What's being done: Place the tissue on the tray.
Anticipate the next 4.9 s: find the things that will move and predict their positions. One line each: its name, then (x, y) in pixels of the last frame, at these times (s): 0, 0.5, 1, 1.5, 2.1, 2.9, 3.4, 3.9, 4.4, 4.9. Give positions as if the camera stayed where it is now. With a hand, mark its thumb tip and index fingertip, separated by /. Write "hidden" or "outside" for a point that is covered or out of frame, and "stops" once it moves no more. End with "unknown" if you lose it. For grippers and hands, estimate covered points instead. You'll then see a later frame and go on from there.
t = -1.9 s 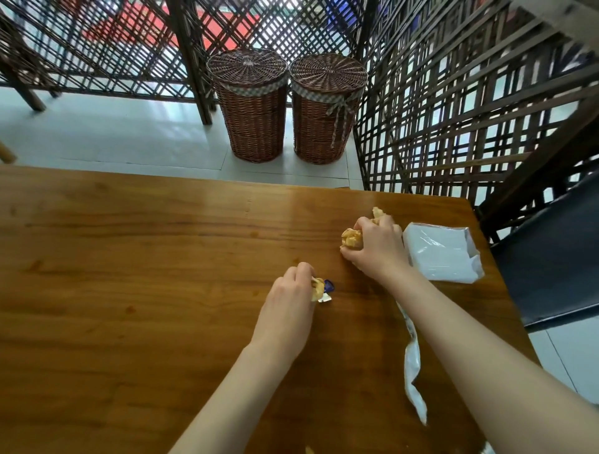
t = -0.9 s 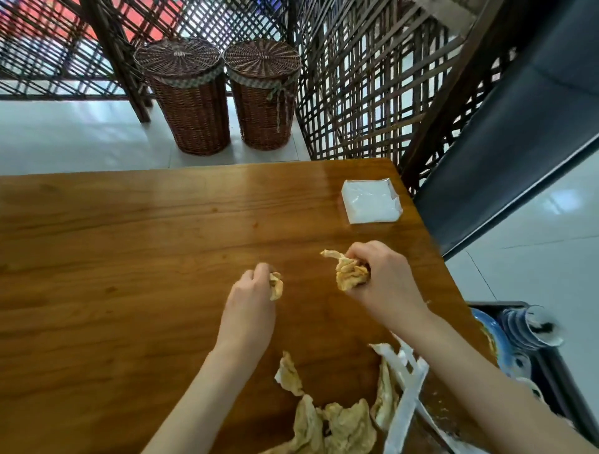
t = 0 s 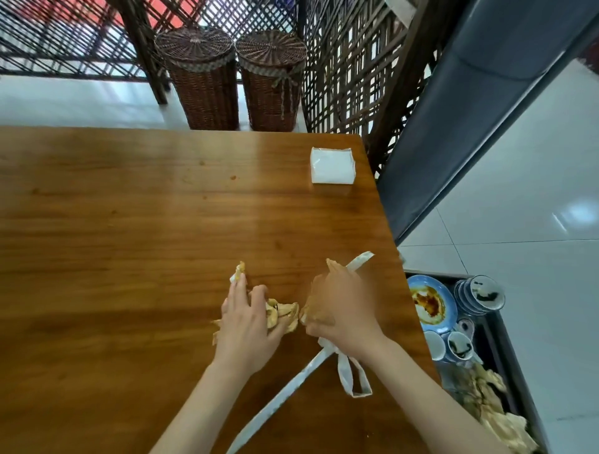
crumpled brown tissue wad: (316, 301) (316, 302) (320, 301) (329, 292) (404, 278) (576, 343) (562, 388) (499, 391) (483, 372) (488, 367)
crumpled yellowish tissue wad: (270, 315) (268, 308) (263, 303) (259, 305) (283, 285) (503, 345) (509, 414) (504, 436) (503, 439) (503, 442)
long white paper chopstick wrapper: (281, 398) (268, 395) (277, 332) (286, 318) (333, 279) (515, 346) (512, 385) (453, 396) (442, 390) (441, 370)
left hand: (289, 310)/(267, 285) (284, 310)/(259, 273) (269, 305)/(257, 280) (253, 316)/(263, 289) (284, 293)/(288, 271) (501, 340)/(509, 321) (506, 410)/(515, 393) (495, 433)/(509, 414) (489, 443)/(507, 422) (492, 453)/(507, 426)
right hand: (302, 326)/(310, 280) (311, 354)/(304, 284) (316, 319)/(312, 285) (324, 289)/(326, 263) (390, 275)/(396, 254) (562, 345)/(561, 322) (557, 386)/(552, 369) (506, 387)/(495, 374) (490, 375)/(483, 355) (493, 374)/(488, 351)

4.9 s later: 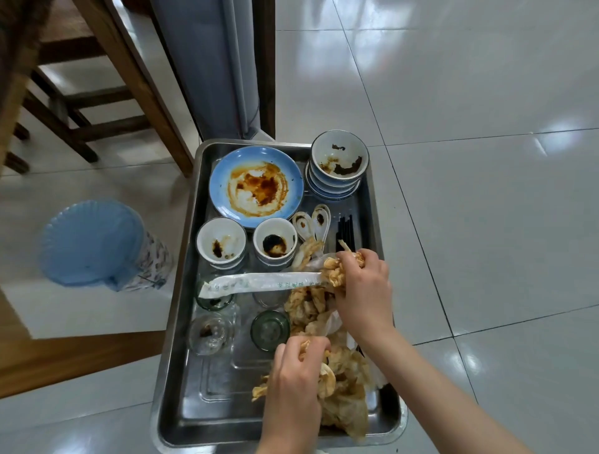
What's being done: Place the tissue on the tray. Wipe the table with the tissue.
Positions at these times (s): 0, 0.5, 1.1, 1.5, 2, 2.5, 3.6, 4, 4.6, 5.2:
crumpled brown tissue wad: (334, 271) (318, 274) (312, 270) (327, 274) (328, 282) (322, 291) (322, 292) (320, 295) (312, 327) (312, 327)
crumpled yellowish tissue wad: (322, 379) (316, 383) (311, 386) (316, 384) (315, 389) (312, 393) (311, 391) (312, 399) (291, 443) (291, 443)
long white paper chopstick wrapper: (262, 283) (239, 263) (267, 203) (324, 241) (316, 250) (306, 263) (294, 283) stops
left hand: (303, 396)/(332, 355) (297, 408)/(324, 362) (295, 417)/(318, 366) (301, 407)/(319, 366) (296, 401)/(318, 362) (299, 391)/(315, 363) (304, 383)/(304, 352) (308, 386)/(306, 358) (308, 384)/(297, 335) outside/(5, 328)
right hand: (341, 281)/(338, 248) (301, 295)/(316, 244) (320, 267)/(317, 274) (329, 286)/(329, 303) (329, 287)/(331, 300) (320, 288)/(339, 276) (309, 299)/(337, 265) (301, 303)/(333, 265) (303, 309)/(330, 265) (268, 401)/(339, 235)

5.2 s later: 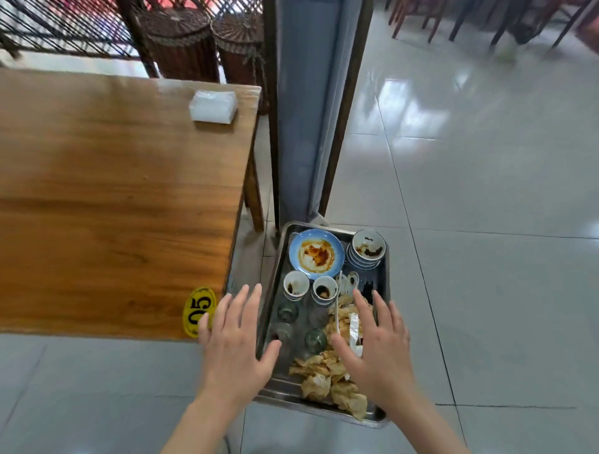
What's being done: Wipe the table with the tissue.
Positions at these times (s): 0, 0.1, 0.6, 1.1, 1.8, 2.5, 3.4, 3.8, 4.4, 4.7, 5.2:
clean white tissue: hidden hidden hidden hidden hidden (200, 93) (200, 93) (203, 96) (179, 65) (160, 74) (116, 133)
left hand: (278, 353)/(259, 295) (258, 340)/(228, 275) outside outside (74, 100)/(59, 48) (188, 103)/(196, 94) (193, 96)/(200, 99) (192, 104)/(203, 106) (169, 74)/(172, 66) (138, 81)/(145, 79) (107, 139)/(104, 129)
right hand: (331, 329)/(358, 284) (318, 332)/(350, 274) (115, 280)/(155, 167) outside/(41, 109) (119, 116)/(156, 82) (183, 135)/(212, 110) (187, 135)/(217, 113) (189, 137)/(220, 115) (180, 137)/(211, 114) (177, 138)/(206, 111) (169, 151)/(164, 120)

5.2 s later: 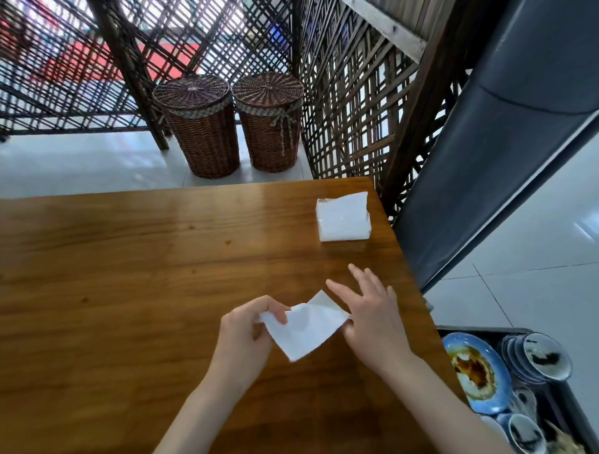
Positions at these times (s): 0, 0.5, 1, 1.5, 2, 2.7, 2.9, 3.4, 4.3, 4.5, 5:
clean white tissue: (305, 325) (301, 330) (309, 333) (301, 325) (345, 326) (339, 347) (329, 343) (288, 362) (368, 381) (317, 404) (347, 450)
left hand: (273, 321)/(289, 322) (264, 347)/(294, 316) (285, 321)/(299, 301) (275, 322)/(286, 302) (245, 359)/(251, 336) (279, 417)/(245, 343) (281, 420)/(245, 345) (274, 423)/(244, 347) outside/(245, 395) outside outside
right hand: (339, 311)/(327, 270) (321, 317)/(319, 311) (318, 327)/(310, 298) (315, 339)/(308, 298) (361, 345)/(366, 330) (334, 342)/(340, 323) (334, 329)/(336, 321) (288, 353)/(290, 353) (374, 365)/(375, 355) (325, 386)/(325, 381) (356, 446)/(343, 425)

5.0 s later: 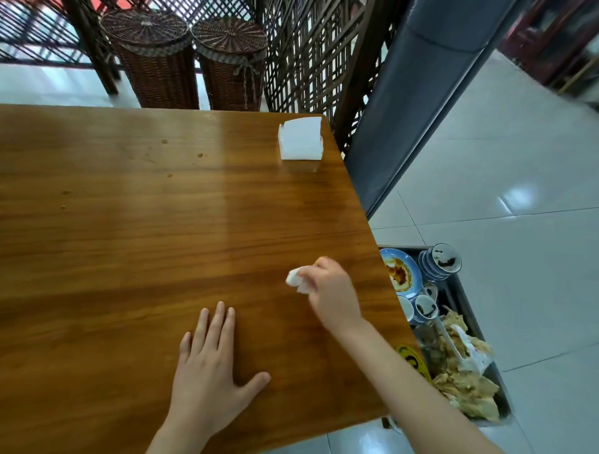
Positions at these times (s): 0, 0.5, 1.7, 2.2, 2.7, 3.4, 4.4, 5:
clean white tissue: (299, 280) (344, 273) (274, 340) (351, 317) (248, 350) (330, 342) (337, 359) (237, 366)
left hand: (276, 367)/(227, 303) (273, 362)/(227, 299) (275, 365)/(231, 300) (223, 392)/(183, 314) (121, 443)/(106, 343) (83, 453)/(77, 367) (163, 411)/(143, 331) (162, 411)/(143, 329)
right hand: (305, 278)/(296, 269) (352, 271)/(348, 269) (277, 331)/(274, 320) (359, 313)/(357, 325) (252, 349)/(259, 337) (337, 347)/(338, 331) (343, 365)/(345, 351) (238, 368)/(238, 352)

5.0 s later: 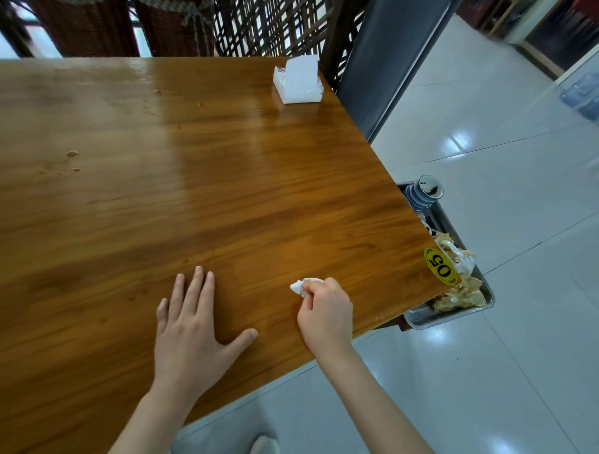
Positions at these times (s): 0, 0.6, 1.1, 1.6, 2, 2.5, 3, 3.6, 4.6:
clean white tissue: (303, 286) (200, 277) (202, 267) (112, 312) (221, 214) (216, 176) (196, 144) (225, 98) (214, 97)
left hand: (259, 326)/(210, 270) (176, 336)/(117, 282) (171, 337)/(116, 285) (133, 331)/(67, 277) (145, 330)/(69, 262) (190, 194)/(142, 156) (183, 147)/(150, 117) (183, 139)/(151, 115) (181, 144)/(150, 121)
right hand: (306, 285)/(299, 275) (215, 283)/(191, 278) (180, 269)/(199, 265) (98, 333)/(93, 333) (227, 219)/(218, 218) (221, 181)/(212, 181) (201, 152)/(192, 151) (227, 98)/(220, 102) (213, 101)/(212, 105)

